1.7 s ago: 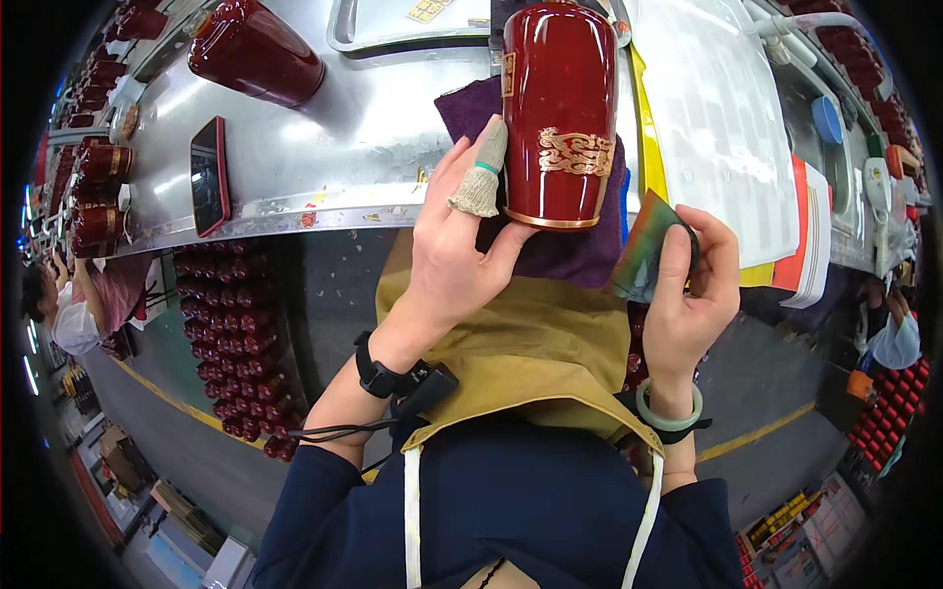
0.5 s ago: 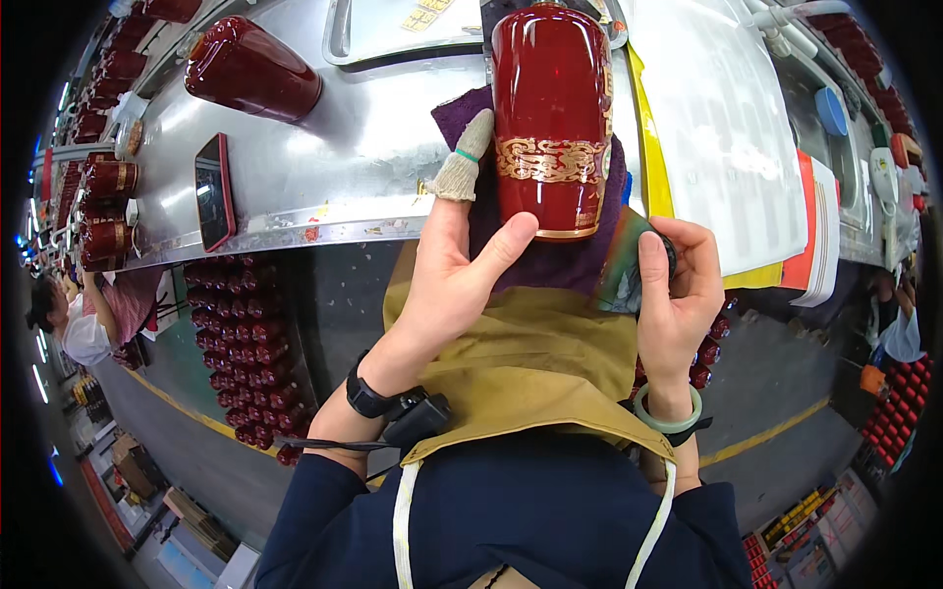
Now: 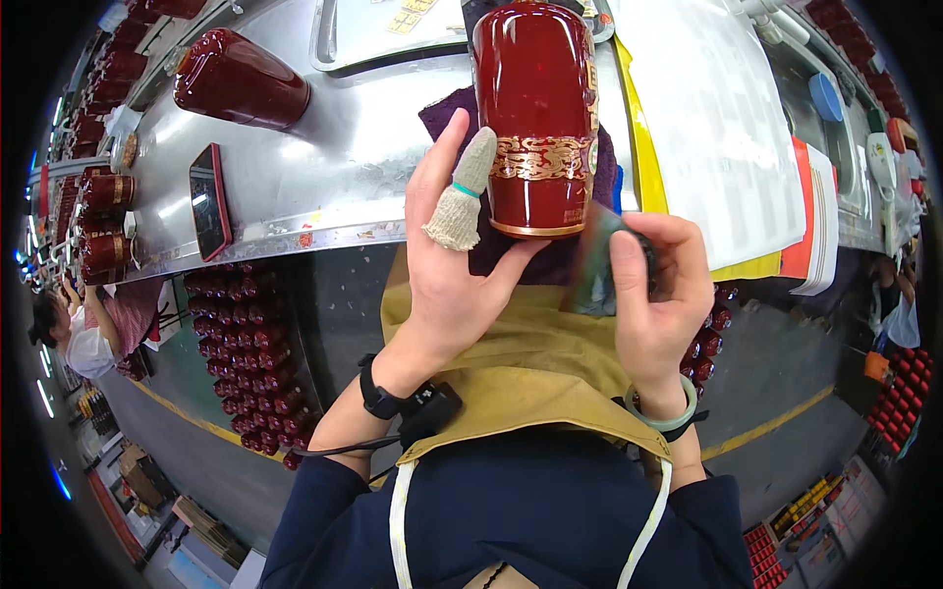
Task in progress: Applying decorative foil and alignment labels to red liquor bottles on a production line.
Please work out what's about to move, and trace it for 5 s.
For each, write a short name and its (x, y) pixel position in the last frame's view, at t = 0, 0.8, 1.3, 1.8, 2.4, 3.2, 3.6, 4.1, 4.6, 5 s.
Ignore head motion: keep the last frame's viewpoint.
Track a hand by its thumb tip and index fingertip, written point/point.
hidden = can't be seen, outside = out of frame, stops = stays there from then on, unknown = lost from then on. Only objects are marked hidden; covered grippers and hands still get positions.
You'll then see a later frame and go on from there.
green rubber scraper: (604, 262) (625, 247) (633, 244) (632, 245) (576, 266) (617, 252) (569, 266) (637, 242) (654, 251) (652, 253)
left hand: (535, 239)/(489, 133) (499, 241)/(516, 231) (539, 240)/(540, 208) (522, 242)/(530, 221) (533, 227)/(502, 155) (517, 228)/(484, 145) (525, 222)/(494, 132) (537, 229)/(495, 138) (538, 229)/(491, 137) (519, 234)/(458, 139)
right hand: (615, 239)/(626, 220) (634, 225)/(642, 213) (644, 225)/(651, 212) (644, 227)/(651, 213) (579, 242)/(591, 228) (606, 229)/(616, 218) (579, 236)/(592, 221) (652, 212)/(660, 203) (677, 225)/(685, 214) (675, 231)/(685, 215)

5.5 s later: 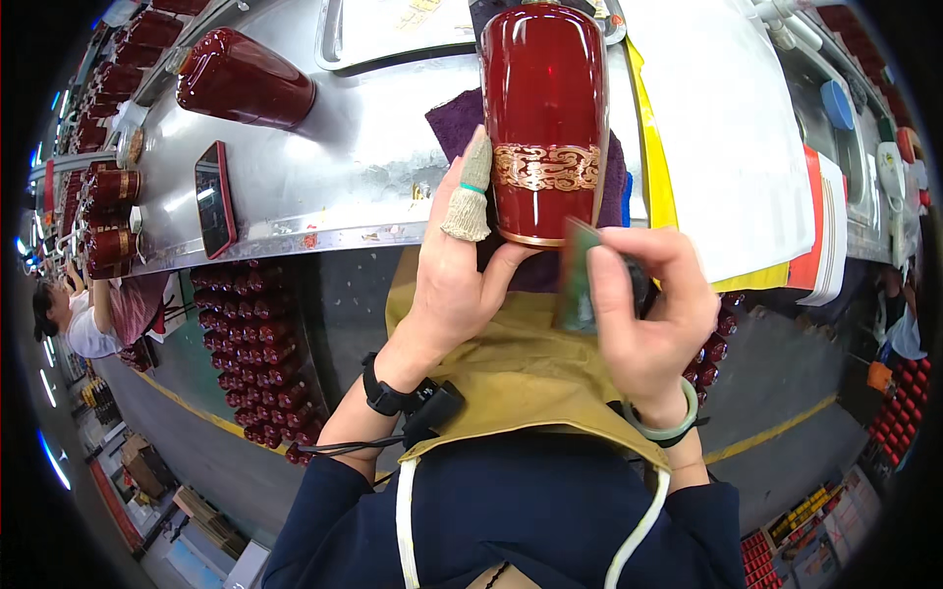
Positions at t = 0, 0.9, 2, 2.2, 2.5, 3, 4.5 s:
green rubber scraper: (589, 278) (623, 263) (646, 263) (668, 262) (658, 261) (659, 214) (741, 131)
left hand: (529, 241)/(492, 154) (525, 232)/(492, 151) (535, 236)/(543, 241) (520, 230)/(510, 242) (532, 239)/(570, 233) (545, 232)/(489, 140) (566, 235)/(493, 135)
right hand: (594, 253)/(608, 236) (633, 231)/(639, 228) (667, 234)/(673, 227) (688, 233)/(693, 227) (677, 234)/(684, 224) (660, 207)/(667, 166) (728, 127)/(766, 103)

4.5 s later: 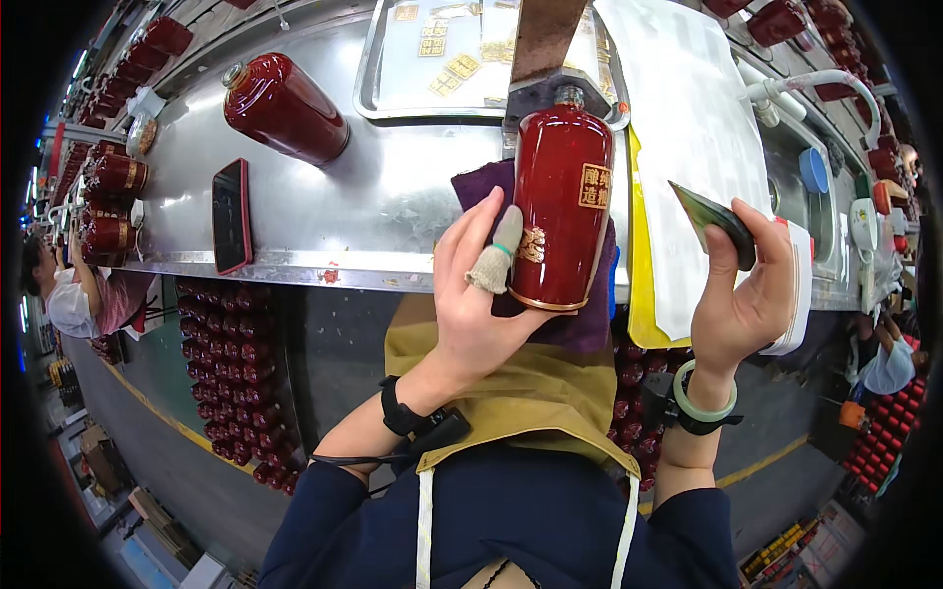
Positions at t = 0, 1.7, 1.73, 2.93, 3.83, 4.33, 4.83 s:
red bottle with gold decals: (561, 203) (556, 197) (556, 199) (547, 201) (542, 193) stops
green rubber scraper: (713, 225) (693, 291) (695, 295) hidden (577, 254) (548, 300) (623, 289)
left hand: (562, 295)/(516, 210) (538, 288)/(539, 274) (536, 288)/(533, 268) (539, 287)/(493, 214) (519, 281)/(489, 210) (533, 281)/(501, 211) (509, 284)/(519, 280)
right hand: (703, 221)/(736, 205) (697, 286)/(721, 274) (696, 289)/(720, 277) (537, 340)/(527, 329) (573, 288)/(575, 276) (550, 307)/(560, 291) (606, 294)/(634, 279)

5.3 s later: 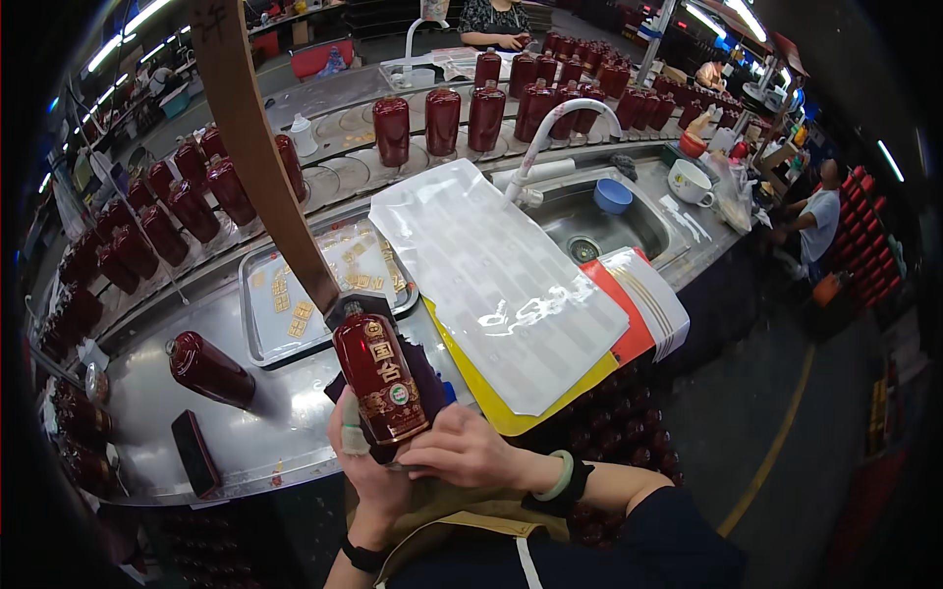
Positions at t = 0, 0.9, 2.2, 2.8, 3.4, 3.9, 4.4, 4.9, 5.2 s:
green rubber scraper: (407, 465) hidden (398, 478) (423, 480) (471, 378) (456, 378) (419, 454) (418, 452) (367, 385)
left hand: (415, 427)/(356, 391) (407, 434)/(355, 394) (397, 430)/(355, 389) (407, 432)/(356, 390) (394, 436)/(370, 407) (420, 431)/(371, 386) (408, 431)/(364, 394) (409, 427)/(352, 384) (408, 431)/(344, 388)
right hand: (416, 468)/(404, 457) (416, 434)/(406, 423) (418, 477)/(403, 472) (434, 477)/(420, 469) (464, 382)/(472, 369) (451, 381)/(456, 367) (427, 465)/(421, 445) (432, 454)/(425, 451) (373, 388)/(368, 368)

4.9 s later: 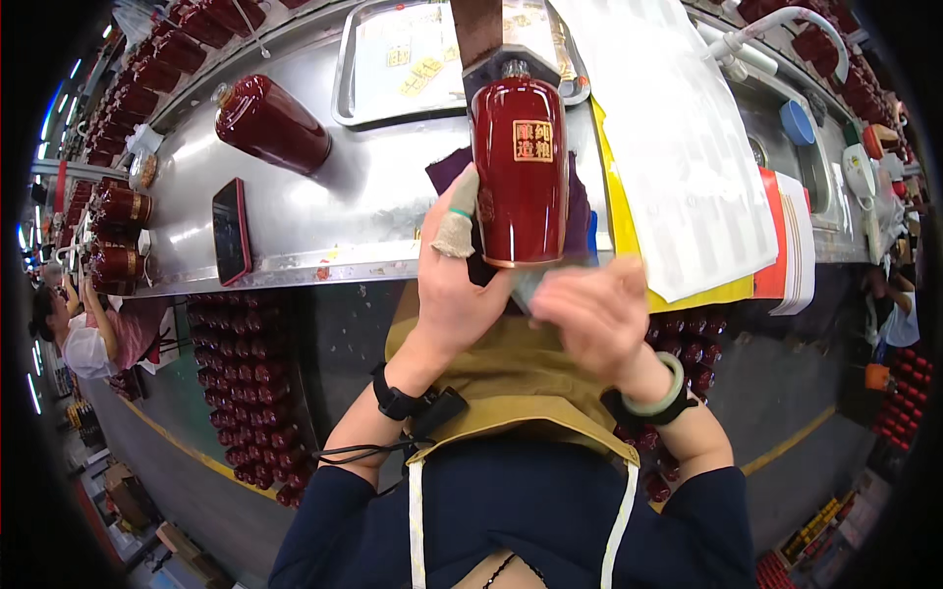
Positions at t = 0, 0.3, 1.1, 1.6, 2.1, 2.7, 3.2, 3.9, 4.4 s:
red bottle with gold decals: (522, 168) (515, 171) (520, 170) (519, 169) (516, 169) (518, 172) (522, 171) (522, 171) (653, 265)
green rubber scraper: (530, 294) (507, 181) (559, 258) (564, 261) (539, 179) (575, 65) (576, 285) (645, 250) (758, 184)
left hand: (523, 253)/(476, 172) (521, 258)/(463, 174) (525, 258)/(467, 169) (522, 258)/(470, 176) (519, 260)/(467, 175) (505, 265)/(471, 182) (498, 271)/(497, 254) (472, 145)/(487, 143) (650, 314)/(627, 205)
right hand: (546, 304)/(543, 298) (513, 188)/(519, 158) (568, 275)/(579, 249) (561, 300)/(560, 280) (558, 188)/(561, 161) (577, 73)/(583, 56) (585, 264)/(606, 240) (669, 242)/(661, 226) (722, 170)/(714, 139)

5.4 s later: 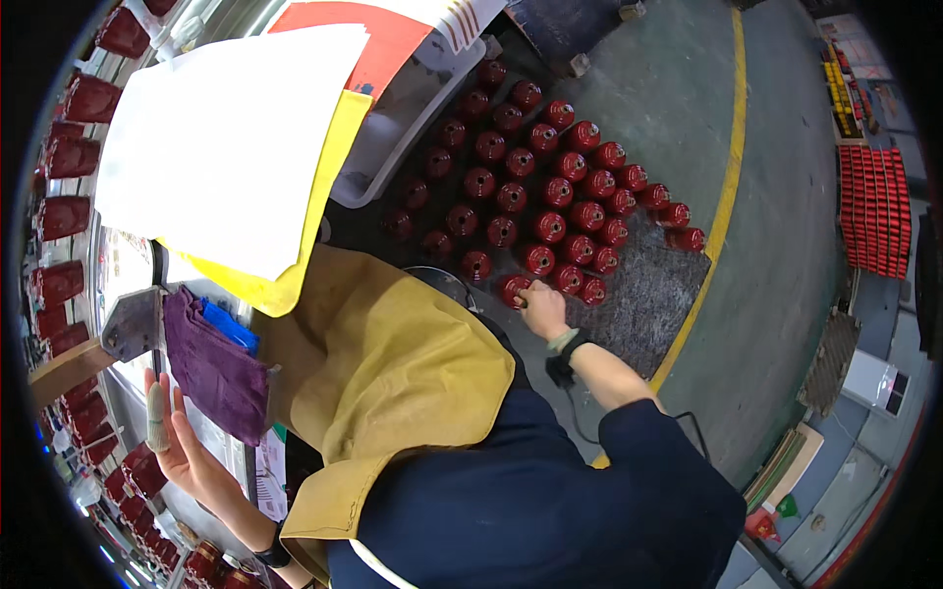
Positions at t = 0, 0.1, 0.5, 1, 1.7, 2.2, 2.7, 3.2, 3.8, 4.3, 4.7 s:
plain red bottle: (153, 465) (153, 465) (153, 465) (164, 453) (184, 430) (178, 373) (171, 366) (173, 374) (176, 367) (177, 381) (173, 375)
green rubber scraper: hidden hidden hidden (541, 172) (185, 395) hidden hidden hidden hidden hidden hidden
gold foil strip: hidden hidden hidden hidden hidden hidden hidden outside outside outside (281, 3)
left hand: (171, 413)/(154, 381) (165, 425)/(149, 395) (187, 436)/(156, 425) (155, 442)/(154, 459) (169, 445)/(172, 401) (156, 373)/(175, 343) (216, 380)/(163, 382) (231, 381)/(167, 387) (235, 381)/(171, 385) (237, 390)/(177, 394) (254, 386)/(168, 394)
right hand: (515, 299)/(519, 297) (506, 295)/(509, 293) (525, 297)/(523, 288) (510, 159)/(513, 116) (197, 433)/(152, 372) (183, 391)/(154, 318) (207, 356)/(171, 326) outside outside outside outside

